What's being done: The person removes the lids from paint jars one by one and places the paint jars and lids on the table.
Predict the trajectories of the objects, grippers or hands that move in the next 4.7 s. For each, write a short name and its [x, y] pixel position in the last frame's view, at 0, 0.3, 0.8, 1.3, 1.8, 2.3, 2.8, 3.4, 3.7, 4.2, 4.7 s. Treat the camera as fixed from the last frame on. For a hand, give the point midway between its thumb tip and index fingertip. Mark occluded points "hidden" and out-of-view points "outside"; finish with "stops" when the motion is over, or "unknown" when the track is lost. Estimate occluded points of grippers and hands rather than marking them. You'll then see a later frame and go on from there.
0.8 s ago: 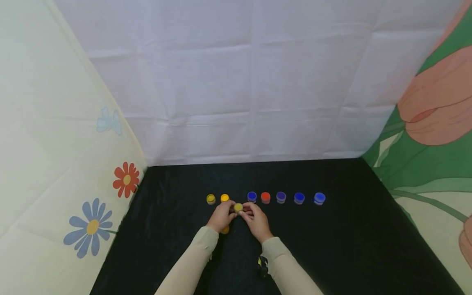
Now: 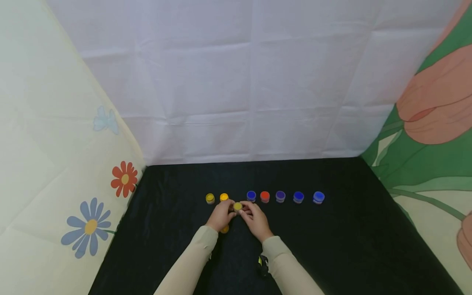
dark yellow jar lid: [237, 206] [237, 206] [238, 206] [238, 206] [238, 205] [238, 205] [237, 205] [238, 205] [238, 205] [240, 203] [248, 209]
right hand: [249, 207] [249, 206] [249, 208] [249, 208] [249, 207] [250, 207] [249, 206] [249, 207] [249, 206] [251, 204] [258, 211]

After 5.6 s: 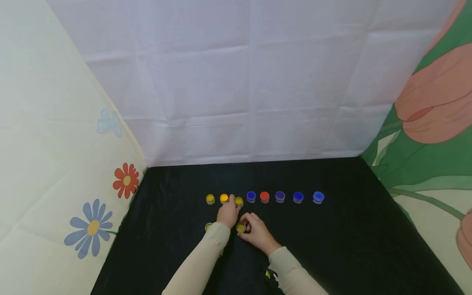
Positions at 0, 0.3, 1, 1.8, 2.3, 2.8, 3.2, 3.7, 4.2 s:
dark blue paint jar: [251, 198] [251, 198] [251, 198] [251, 198] [251, 198] [251, 199] [251, 205] [251, 210] [251, 209]
dark blue jar lid: [251, 195] [251, 195] [251, 195] [251, 195] [251, 195] [251, 196] [251, 202] [251, 206] [251, 206]
left hand: [247, 204] [247, 202] [246, 200] [252, 208] [257, 204] [258, 202] [258, 206] stops
right hand: [248, 229] [247, 230] [246, 230] [262, 218] [267, 207] [269, 205] [268, 207] stops

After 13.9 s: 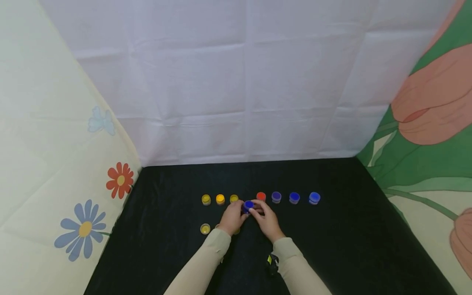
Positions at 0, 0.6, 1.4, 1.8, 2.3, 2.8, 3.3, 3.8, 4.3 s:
dark blue paint jar: [246, 209] [248, 207] [249, 202] stops
dark blue jar lid: [249, 204] [261, 208] [252, 229] [250, 230] stops
left hand: [256, 211] [257, 208] [257, 203] [256, 201] [256, 201] [254, 207] [260, 213] [268, 206] [269, 205]
right hand: [260, 206] [271, 210] [258, 230] [257, 232] [256, 232] [257, 231] [271, 220] [281, 204] [278, 204]

